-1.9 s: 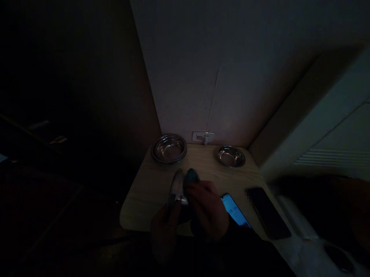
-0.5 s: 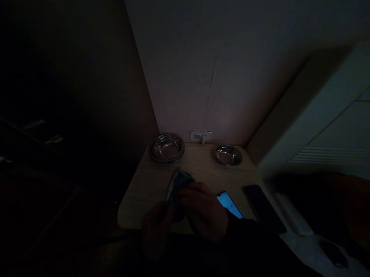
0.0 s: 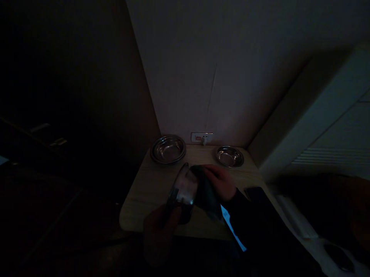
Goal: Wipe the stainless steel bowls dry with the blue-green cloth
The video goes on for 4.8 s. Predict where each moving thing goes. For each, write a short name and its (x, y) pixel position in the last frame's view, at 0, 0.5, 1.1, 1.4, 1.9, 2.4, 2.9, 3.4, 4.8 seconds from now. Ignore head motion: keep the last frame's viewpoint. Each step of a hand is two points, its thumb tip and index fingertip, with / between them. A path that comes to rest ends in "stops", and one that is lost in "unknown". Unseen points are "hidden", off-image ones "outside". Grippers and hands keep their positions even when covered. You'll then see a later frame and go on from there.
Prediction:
small stainless steel bowl: (183, 192) (182, 192) (181, 194) (179, 193) (180, 193) (183, 199) (181, 201) (183, 202) (175, 193)
blue-green cloth: (205, 192) (204, 195) (197, 192) (198, 195) (194, 185) (188, 176) (186, 178) (189, 179) (190, 195)
left hand: (180, 204)/(181, 207) (178, 201)/(180, 204) (180, 201)/(182, 208) (180, 200)/(183, 206) (181, 200)/(184, 205) (184, 205)/(186, 213) (185, 203)/(187, 209) (185, 205)/(187, 213) (174, 201)/(174, 192)
right hand: (202, 168)/(197, 167) (205, 183)/(198, 175) (195, 199)/(185, 194) (197, 193)/(187, 189) (193, 196)/(184, 191) (186, 196)/(178, 193) (183, 197)/(176, 195) (184, 195)/(177, 194) (195, 200)/(186, 186)

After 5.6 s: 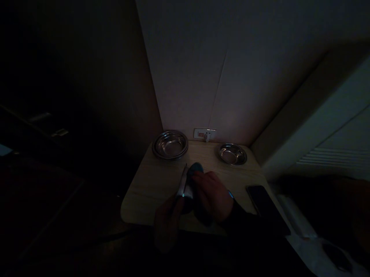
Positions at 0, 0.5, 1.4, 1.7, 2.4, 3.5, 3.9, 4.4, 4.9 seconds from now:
small stainless steel bowl: (185, 191) (187, 195) (185, 198) (186, 199) (193, 197) (193, 193) (186, 189) (188, 194) (187, 193)
blue-green cloth: (197, 185) (194, 180) (192, 184) (194, 186) (200, 194) (212, 197) (199, 190) (199, 195) (198, 194)
left hand: (182, 198)/(185, 195) (184, 201)/(188, 197) (189, 200)/(191, 196) (191, 201)/(194, 198) (193, 199)/(198, 197) (186, 200)/(188, 195) (181, 196)/(181, 192) (183, 198)/(186, 195) (181, 197)/(184, 196)
right hand: (196, 193)/(187, 185) (191, 194)/(182, 187) (194, 194)/(183, 188) (195, 194)/(185, 189) (200, 195)/(189, 187) (213, 177)/(204, 171) (201, 201)/(191, 191) (197, 196)/(188, 189) (198, 196)/(188, 189)

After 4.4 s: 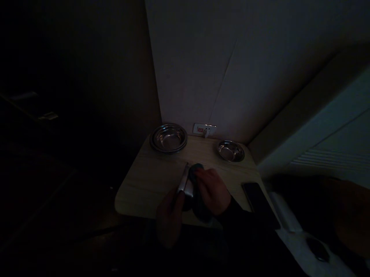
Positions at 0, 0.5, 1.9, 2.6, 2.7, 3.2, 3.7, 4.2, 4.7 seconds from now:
small stainless steel bowl: (186, 188) (185, 187) (195, 179) (219, 172) (221, 175) (206, 179) (199, 178) (199, 175) (202, 178)
blue-green cloth: (198, 189) (197, 188) (206, 175) (231, 168) (234, 173) (226, 194) (214, 185) (207, 172) (209, 163)
left hand: (181, 192)/(184, 189) (179, 191)/(182, 190) (196, 184)/(195, 185) (220, 175)/(217, 178) (220, 178)/(217, 181) (201, 187)/(199, 183) (193, 188)/(193, 182) (197, 187)/(199, 185) (198, 183)/(203, 181)
right hand: (196, 190)/(186, 183) (196, 190)/(186, 183) (209, 187)/(200, 178) (234, 179)/(226, 169) (238, 179)/(231, 169) (233, 186)/(227, 176) (217, 189)/(211, 178) (204, 191)/(197, 182) (205, 178)/(199, 171)

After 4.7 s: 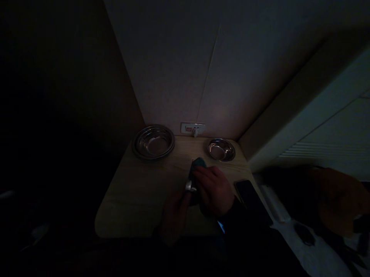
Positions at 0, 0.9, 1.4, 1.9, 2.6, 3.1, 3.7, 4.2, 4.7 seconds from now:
small stainless steel bowl: (192, 188) (190, 185) (192, 186) (189, 188) (185, 186) (185, 188) (188, 187) (182, 188) (180, 185)
blue-green cloth: (198, 171) (197, 172) (198, 173) (199, 183) (195, 175) (194, 177) (198, 182) (193, 177) (192, 177)
left hand: (188, 194)/(193, 190) (189, 193)/(193, 191) (192, 194)/(195, 192) (186, 195)/(188, 192) (185, 190)/(188, 193) (185, 189)/(188, 193) (185, 190)/(189, 194) (179, 189)/(182, 192) (176, 189)/(180, 190)
right hand: (195, 189)/(188, 181) (195, 185)/(187, 178) (196, 186)/(188, 180) (199, 174)/(190, 169) (196, 191)/(188, 184) (195, 190)/(188, 185) (196, 186)/(188, 181) (193, 193)/(185, 187) (191, 191)/(183, 186)

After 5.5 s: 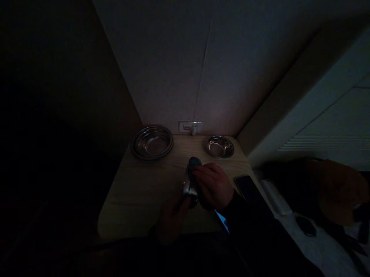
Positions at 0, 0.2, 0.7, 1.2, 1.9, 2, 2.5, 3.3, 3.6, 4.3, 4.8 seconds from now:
small stainless steel bowl: (190, 188) (189, 189) (186, 187) (186, 186) (183, 191) (185, 187) (184, 186) (182, 184) (185, 183) (187, 188) (189, 189)
blue-green cloth: (195, 170) (194, 169) (191, 171) (191, 170) (187, 171) (191, 173) (203, 189) (192, 173) (197, 181) (191, 169) (194, 171)
left hand: (189, 198)/(193, 193) (190, 198)/(194, 196) (187, 195)/(190, 192) (188, 194)/(191, 191) (188, 194)/(190, 192) (187, 195)/(190, 192) (180, 193)/(181, 189) (178, 190)/(181, 188) (181, 191)/(184, 191) (185, 192)/(188, 190) (188, 193)/(192, 189)
right hand: (195, 189)/(187, 184) (194, 189)/(185, 184) (188, 189)/(180, 185) (189, 185)/(181, 181) (189, 188)/(180, 184) (187, 189)/(179, 185) (204, 170)/(198, 167) (192, 187)/(185, 183) (196, 184)/(188, 181) (192, 186)/(183, 184) (192, 185)/(185, 181)

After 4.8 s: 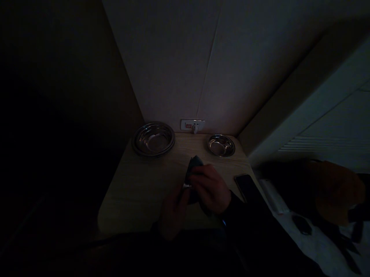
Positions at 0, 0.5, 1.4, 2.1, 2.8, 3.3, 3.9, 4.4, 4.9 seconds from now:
blue-green cloth: (195, 168) (194, 171) (206, 184) (200, 185) (197, 167) (195, 168) (193, 166) (192, 171) (190, 169)
left hand: (189, 190)/(192, 186) (187, 192)/(191, 189) (181, 193)/(183, 193) (182, 190)/(184, 191) (192, 192)/(193, 193) (193, 191)/(194, 191) (191, 192)/(191, 192) (195, 195)/(195, 185) (194, 195)/(194, 190)
right hand: (193, 181)/(185, 178) (191, 185)/(183, 182) (206, 165)/(200, 163) (198, 185)/(189, 180) (194, 184)/(186, 182) (193, 185)/(185, 184) (192, 178)/(184, 177) (193, 188)/(186, 186) (191, 183)/(183, 181)

